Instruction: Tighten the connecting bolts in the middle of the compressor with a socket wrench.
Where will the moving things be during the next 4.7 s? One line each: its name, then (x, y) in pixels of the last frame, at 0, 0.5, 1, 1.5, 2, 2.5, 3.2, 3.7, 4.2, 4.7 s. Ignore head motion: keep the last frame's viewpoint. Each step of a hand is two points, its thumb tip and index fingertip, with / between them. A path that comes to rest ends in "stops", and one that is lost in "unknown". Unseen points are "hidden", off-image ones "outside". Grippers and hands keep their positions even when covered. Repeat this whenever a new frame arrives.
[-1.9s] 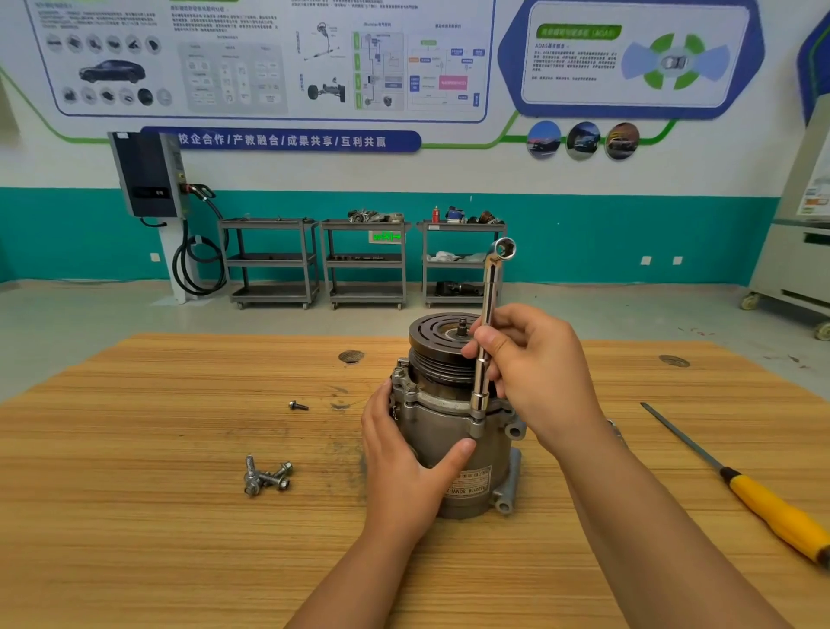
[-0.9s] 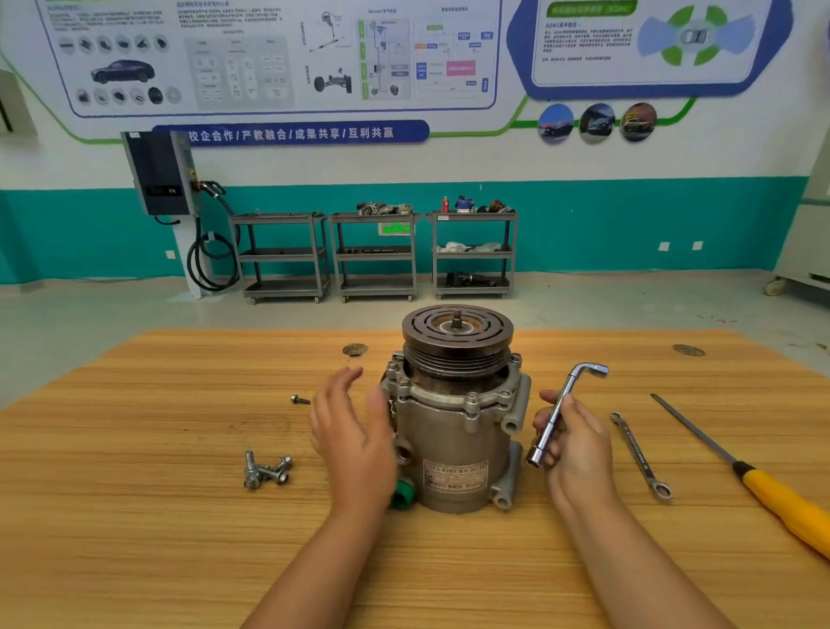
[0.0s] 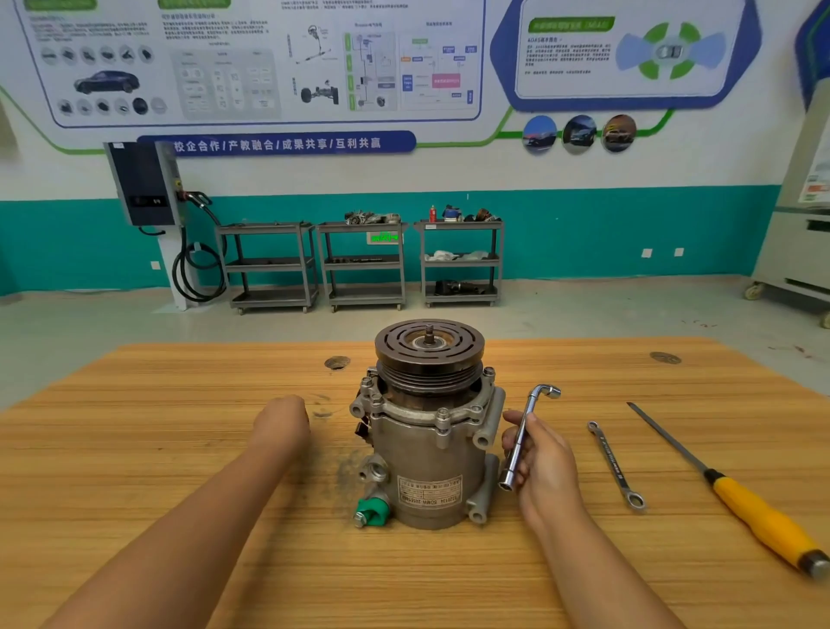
L-shaped chrome socket wrench: (521, 434) (530, 433) (525, 432) (523, 432) (522, 431) (547, 401) (496, 312) (486, 313) (481, 319) (484, 322)
small dark bolt: (292, 415) (303, 413) (472, 382) (474, 389) (476, 395) (478, 399) hidden hidden hidden hidden
left hand: (294, 423)/(296, 425) (319, 405)/(318, 406) (476, 391)/(484, 354) (463, 390)/(462, 384) (475, 402)/(473, 390) (444, 436)/(342, 378) (461, 450)/(374, 387) (461, 447)/(367, 385) stops
right hand: (526, 414)/(500, 415) (533, 415)/(507, 414) (527, 410)/(501, 411) (526, 408)/(500, 411) (524, 408)/(497, 410) (549, 386)/(526, 374) (491, 312)/(475, 313) (479, 311)/(469, 313) (459, 322)/(473, 323) (459, 304)/(468, 308)

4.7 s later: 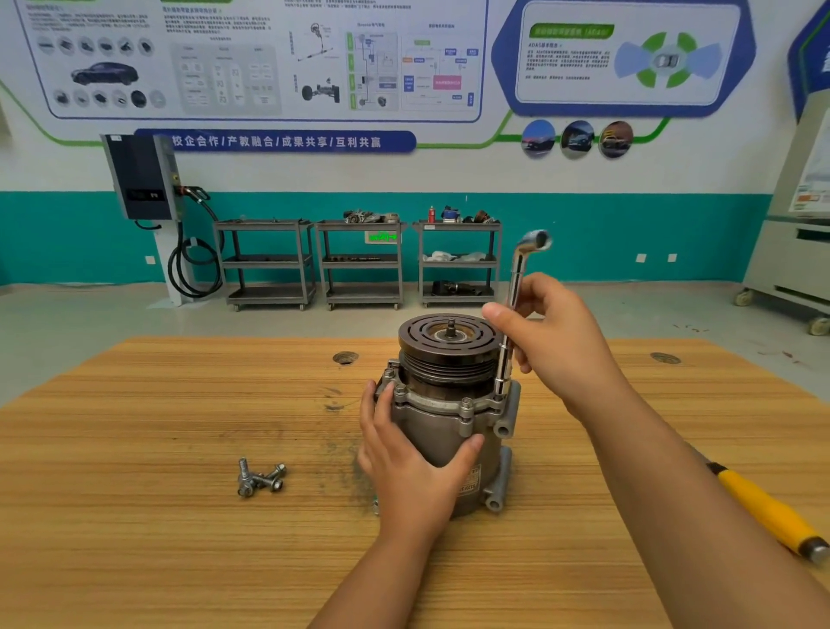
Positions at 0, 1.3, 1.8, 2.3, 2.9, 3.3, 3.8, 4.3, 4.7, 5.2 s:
right hand: (485, 298)/(495, 301) (478, 318)/(477, 319) (494, 313)/(490, 304) (501, 320)/(489, 313) (492, 330)/(478, 331) (502, 319)/(488, 316) (497, 327)/(489, 319) (493, 323)/(492, 321) (501, 321)/(493, 318) (497, 317)/(498, 316)

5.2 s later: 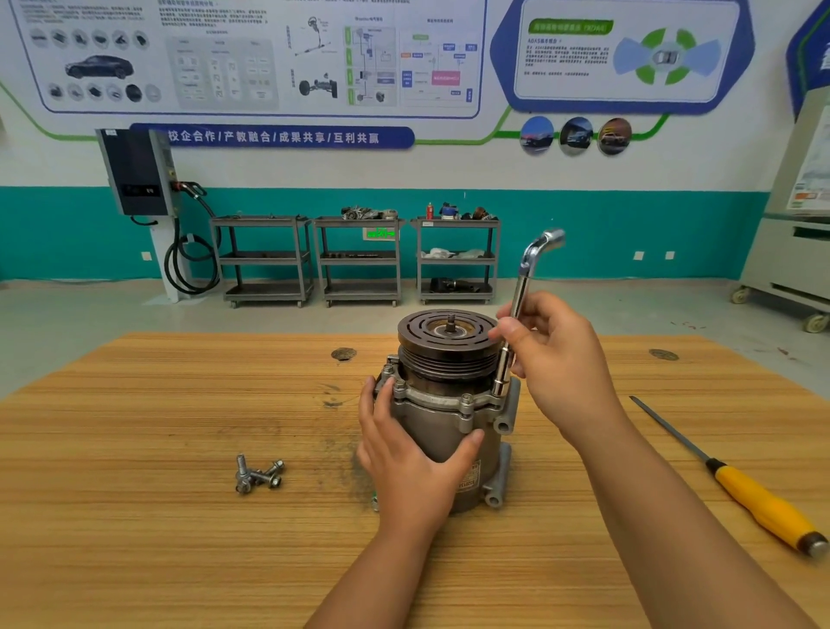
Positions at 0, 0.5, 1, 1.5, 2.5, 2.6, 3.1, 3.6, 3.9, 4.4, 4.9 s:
L-shaped chrome socket wrench: (515, 314) (504, 312) (510, 316) (512, 315) (556, 273) (569, 269) (518, 293) (510, 294) (581, 278) (565, 457) (563, 463)
left hand: (481, 430)/(389, 372) (481, 429)/(389, 372) (479, 427)/(388, 372) (479, 427)/(388, 374) (478, 422)/(375, 358) (471, 421)/(379, 352) (460, 420)/(378, 348) (466, 416)/(360, 356) (462, 412)/(362, 355) (360, 387)/(375, 387) (362, 394)/(381, 393)
right hand: (497, 312)/(498, 311) (482, 316)/(495, 314) (481, 322)/(499, 326) (487, 314)/(504, 316) (533, 274)/(529, 270) (553, 259)/(546, 259) (509, 282)/(503, 295) (504, 289)/(497, 288) (572, 269)/(564, 272) (551, 437)/(551, 464) (557, 420)/(553, 418)

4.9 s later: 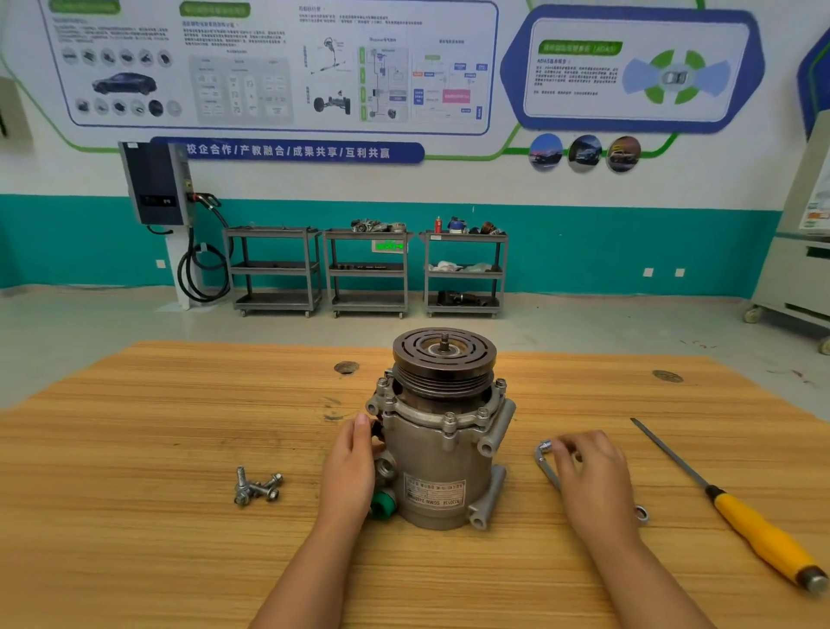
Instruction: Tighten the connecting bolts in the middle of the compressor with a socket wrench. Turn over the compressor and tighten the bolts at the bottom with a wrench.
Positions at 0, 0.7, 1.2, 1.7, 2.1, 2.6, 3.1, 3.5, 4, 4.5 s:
gray metal compressor with pulley: (441, 428) (447, 443) (446, 444) (447, 459) (438, 457) (436, 463) (438, 485) (448, 487) (446, 487) (450, 503)
left hand: (360, 409)/(379, 408) (424, 471)/(373, 420) (411, 485)/(399, 442) (415, 477)/(398, 446) (415, 471)/(396, 440) (377, 438)/(365, 481) (367, 475)/(368, 496) (390, 444)/(385, 487) (415, 551)/(375, 431) (407, 492)/(385, 435)
right hand: (553, 440)/(549, 438) (483, 493)/(473, 425) (463, 475)/(463, 433) (476, 490)/(471, 434) (469, 493)/(463, 437) (476, 467)/(487, 491) (483, 458)/(493, 509) (488, 449)/(464, 493) (511, 521)/(482, 502) (521, 499)/(501, 523)

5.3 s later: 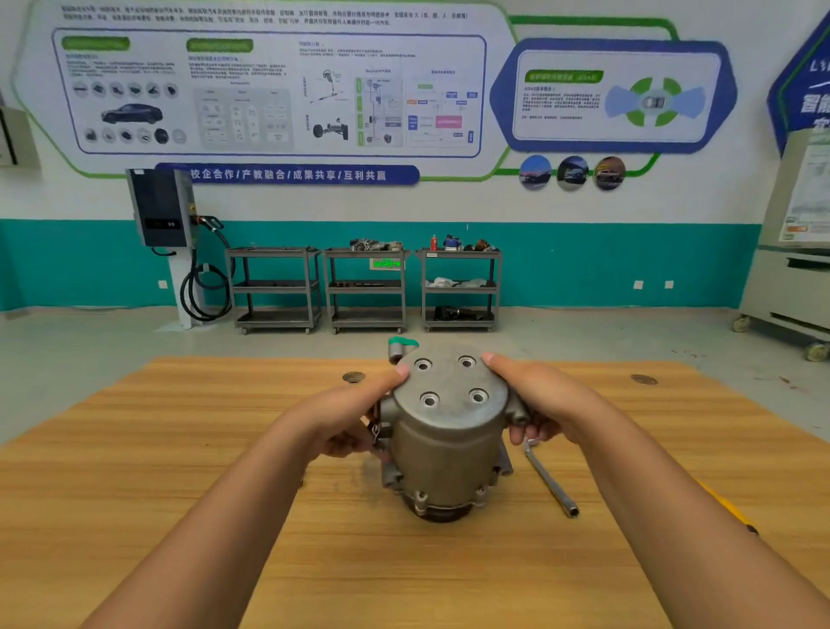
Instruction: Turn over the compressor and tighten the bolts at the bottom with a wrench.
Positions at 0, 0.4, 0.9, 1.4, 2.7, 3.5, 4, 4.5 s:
double-ended chrome ring wrench: (592, 464) (592, 464) (591, 456) (594, 465) (517, 472) (514, 476) stops
silver flange bolt: (288, 478) (288, 478) (288, 478) (288, 478) (288, 478) (321, 436) (348, 401) (463, 378)
left hand: (409, 363)/(389, 426) (405, 365)/(386, 415) (387, 359)/(392, 416) (460, 425)/(430, 356) (421, 412)/(393, 359) (301, 466)/(307, 456) (345, 388)/(340, 386) (466, 372)/(465, 354)
right hand: (484, 349)/(493, 412) (498, 355)/(502, 417) (570, 464)/(583, 460) (589, 467)/(597, 474) (500, 441)/(492, 421) stops

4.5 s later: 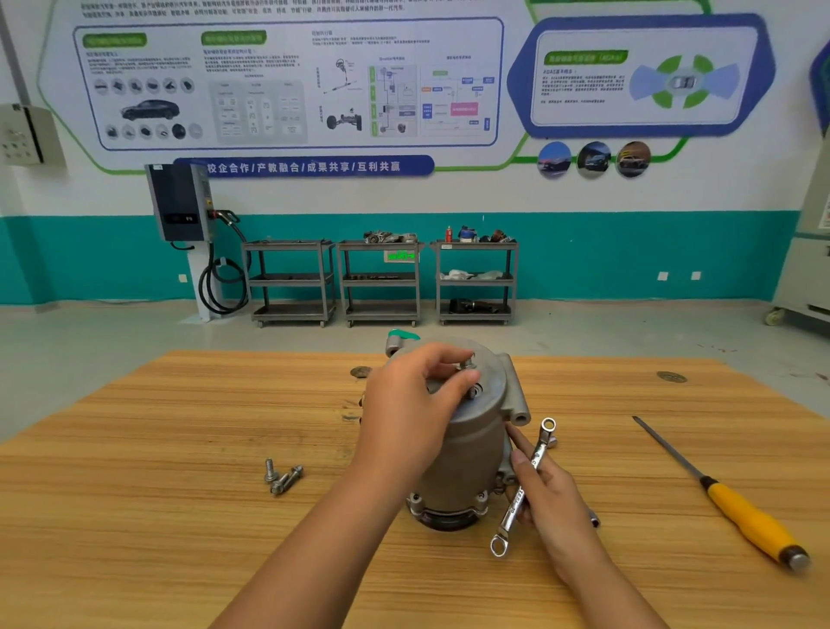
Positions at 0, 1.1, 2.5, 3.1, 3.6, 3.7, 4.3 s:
double-ended chrome ring wrench: (524, 486) (524, 493) (590, 371) (559, 372) (567, 392) (567, 407) (544, 428)
left hand: (475, 371)/(474, 351) (506, 403)/(481, 339) (464, 488)/(386, 398) stops
right hand: (511, 451)/(502, 423) (512, 452)/(503, 423) (552, 350)/(542, 361) (519, 354)/(518, 367) (516, 368)/(520, 383) (503, 378)/(516, 392) (485, 372)/(498, 382)

